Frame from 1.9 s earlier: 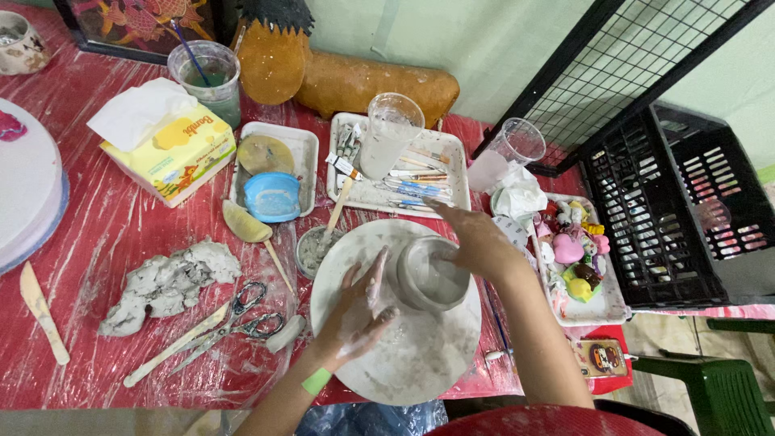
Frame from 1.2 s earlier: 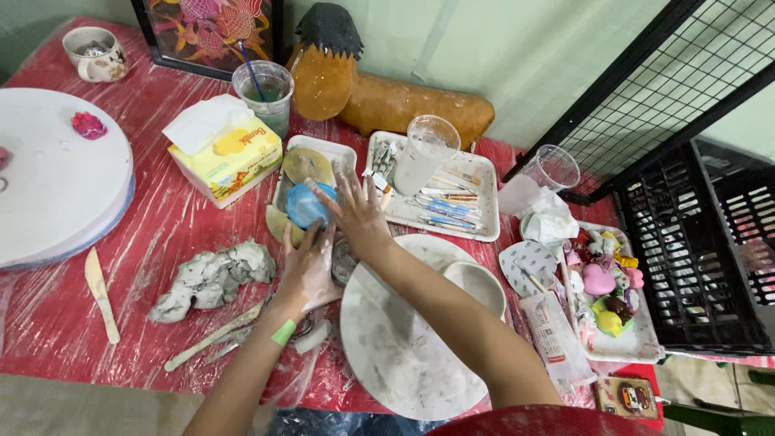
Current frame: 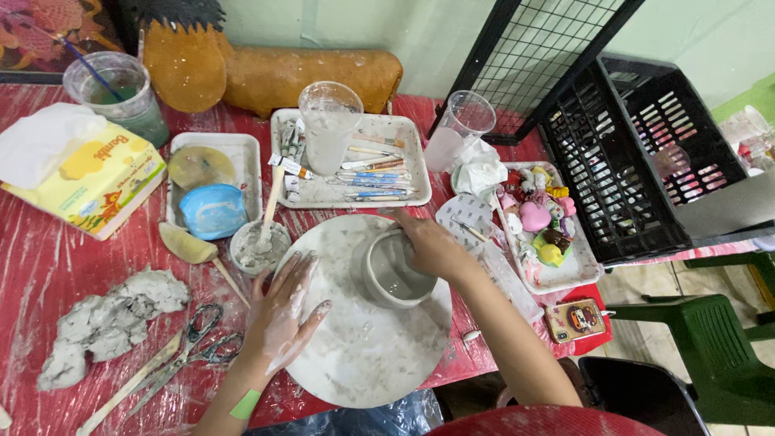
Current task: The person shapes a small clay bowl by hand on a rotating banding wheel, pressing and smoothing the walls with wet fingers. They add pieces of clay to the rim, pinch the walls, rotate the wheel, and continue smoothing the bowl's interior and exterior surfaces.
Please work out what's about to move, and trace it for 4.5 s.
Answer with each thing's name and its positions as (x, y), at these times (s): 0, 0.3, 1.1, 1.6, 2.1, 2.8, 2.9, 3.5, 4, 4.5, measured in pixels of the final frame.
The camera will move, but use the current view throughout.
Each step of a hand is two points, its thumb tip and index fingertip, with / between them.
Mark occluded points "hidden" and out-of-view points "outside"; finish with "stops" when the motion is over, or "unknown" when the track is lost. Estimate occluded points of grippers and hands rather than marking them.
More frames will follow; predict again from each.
small gray clay bowl: (400, 268) (399, 268) (395, 266) (396, 266) (404, 279) (387, 258) (375, 254) (354, 256) (356, 255) (361, 254)
left hand: (326, 307)/(313, 259) (324, 306)/(309, 259) (324, 315)/(306, 266) (323, 314)/(305, 265) (385, 327)/(359, 248) (378, 311)/(360, 204) (366, 307)/(345, 201) (349, 304)/(300, 211) (358, 306)/(316, 220) (360, 308)/(320, 219)
right hand: (411, 250)/(391, 208) (396, 239)/(384, 203) (381, 229)/(355, 206) (422, 245)/(416, 210) (448, 308)/(465, 274) (457, 301)/(469, 265) (454, 276)/(457, 240) (330, 313)/(325, 249) (350, 260)/(345, 223) (347, 233)/(335, 212)

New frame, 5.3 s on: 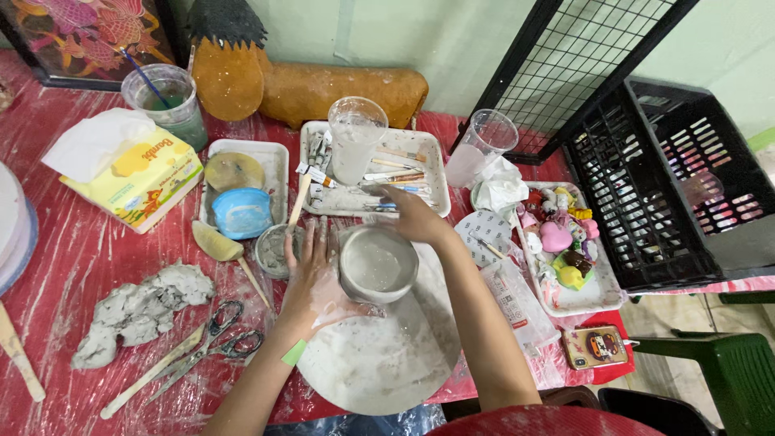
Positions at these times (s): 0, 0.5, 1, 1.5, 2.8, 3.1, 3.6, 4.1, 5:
small gray clay bowl: (378, 263) (378, 264) (372, 260) (375, 262) (376, 263) (374, 261) (348, 281) stops
left hand: (374, 319)/(334, 233) (374, 317)/(337, 234) (356, 302)/(333, 236) (375, 321)/(333, 233) (366, 312)/(335, 225) (365, 313)/(327, 223) (150, 331)/(104, 300) (128, 335)/(112, 321) (121, 333)/(106, 322)
right hand: (371, 228)/(368, 184) (356, 224)/(364, 168) (351, 282)/(359, 243) (376, 254)/(382, 214) (416, 290)/(421, 254) (408, 342)/(434, 286) (438, 300)/(439, 291) (214, 342)/(209, 312) (174, 294)/(182, 286)

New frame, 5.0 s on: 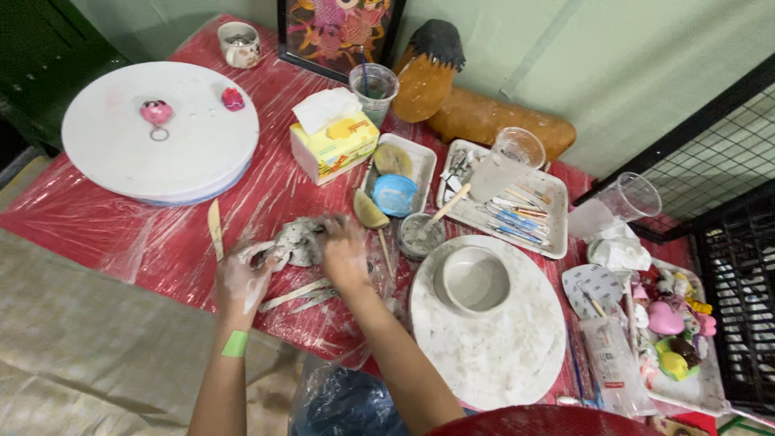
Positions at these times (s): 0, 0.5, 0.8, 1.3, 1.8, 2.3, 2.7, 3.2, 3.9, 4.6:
large lump of gray clay: (299, 243) (313, 241) (305, 240) (302, 240) (310, 245) (315, 244) (323, 236) (320, 237) (306, 242) (306, 242)
left hand: (277, 255)/(268, 243) (299, 264)/(289, 234) (294, 244)/(283, 214) (298, 237)/(290, 213) (181, 268)/(181, 244) (226, 259)/(223, 242) (320, 236)/(321, 211) (323, 231)/(326, 213) (347, 292)/(358, 268) (343, 278)/(345, 261)
right hand: (316, 241)/(322, 238) (350, 266)/(346, 257) (326, 242)/(321, 214) (323, 227)/(318, 223) (266, 277)/(266, 238) (271, 277)/(267, 230) (349, 240)/(354, 225) (364, 226)/(358, 215) (369, 287)/(364, 273) (361, 281)/(355, 271)

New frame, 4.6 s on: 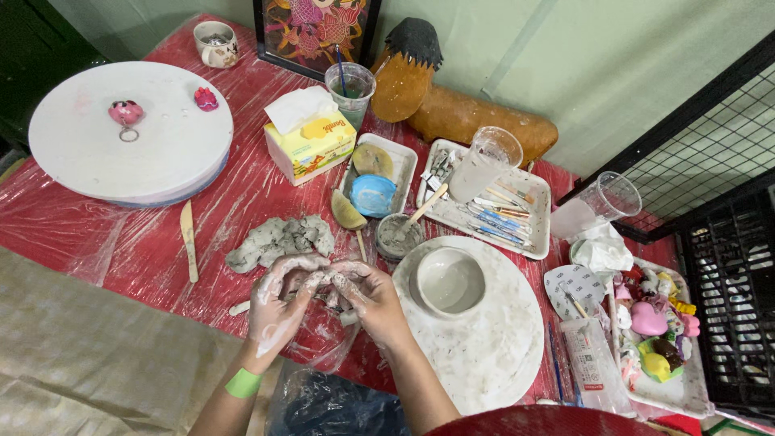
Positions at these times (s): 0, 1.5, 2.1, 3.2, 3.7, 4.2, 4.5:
small gray clay bowl: (451, 281) (451, 281) (451, 281) (451, 281) (491, 347) (481, 346) (490, 323)
small piece of gray clay: (325, 279) hidden hidden (439, 323) (503, 310) (473, 286) (463, 285)
left hand: (315, 280)/(318, 262) (385, 332)/(378, 291) (417, 329)/(421, 294) (443, 335)/(458, 306) (516, 315)/(529, 306) (480, 292)/(486, 280) (467, 291)/(472, 274)
right hand: (336, 282)/(330, 273) (504, 339)/(504, 305) (559, 368)/(557, 353) (554, 368)/(562, 363) (551, 340)/(557, 325) (552, 321)/(553, 309) (545, 302)/(547, 285)

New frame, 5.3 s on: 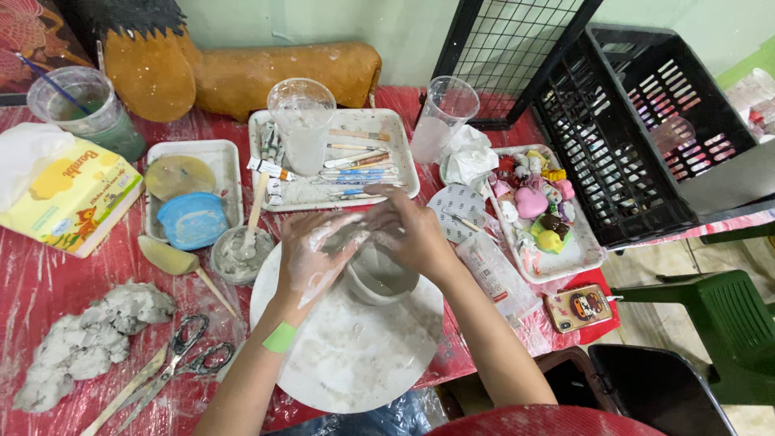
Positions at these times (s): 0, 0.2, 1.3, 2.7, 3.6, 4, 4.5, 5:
small piece of gray clay: (348, 236) (344, 247) (303, 290) (353, 236) (340, 230) (344, 233) (337, 227) (335, 231)
left hand: (359, 245)/(355, 216) (358, 256)/(360, 228) (320, 293)/(315, 274) (359, 237)/(354, 223) (351, 239)/(344, 225) (353, 239)/(347, 223) (350, 232)/(341, 223) (347, 239)/(337, 219)
right hand: (373, 239)/(374, 192) (367, 236)/(375, 201) (380, 222)/(380, 211) (370, 235)/(365, 221) (370, 234)/(361, 221) (364, 234)/(363, 220) (366, 232)/(357, 215) (361, 234)/(351, 214)

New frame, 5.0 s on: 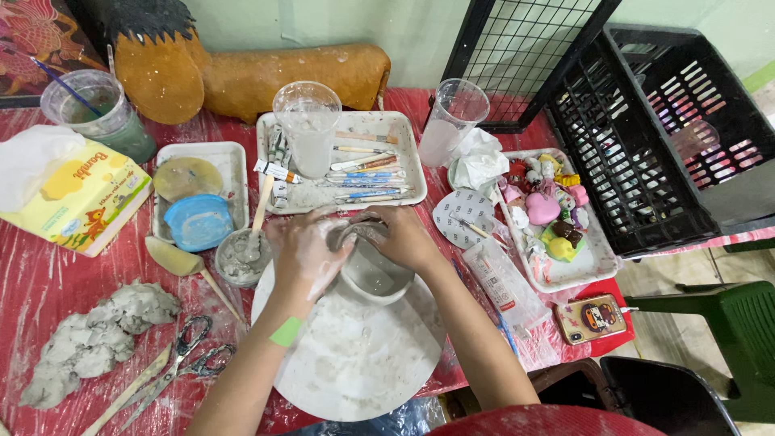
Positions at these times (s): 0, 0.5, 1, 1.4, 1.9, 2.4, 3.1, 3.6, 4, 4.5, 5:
small gray clay bowl: (377, 263) (379, 265) (380, 266) (380, 265) (375, 263) (381, 264) (381, 266) (386, 269) (393, 276) stops
left hand: (351, 243)/(342, 222) (350, 235)/(345, 225) (352, 239)/(345, 229) (341, 245)/(342, 223) (337, 260)/(333, 240) (339, 271)/(338, 240) (350, 273)/(349, 230) (336, 276)/(334, 240) (321, 312)/(316, 267) (317, 304)/(315, 262) (317, 301)/(315, 260)
right hand: (366, 239)/(357, 218) (375, 239)/(367, 218) (374, 236)/(370, 220) (378, 245)/(369, 220) (365, 232)/(362, 222) (370, 230)/(358, 220) (380, 240)/(368, 223) (372, 243)/(367, 226) (377, 244)/(373, 232) (390, 246)/(386, 230) (391, 256)/(388, 230)

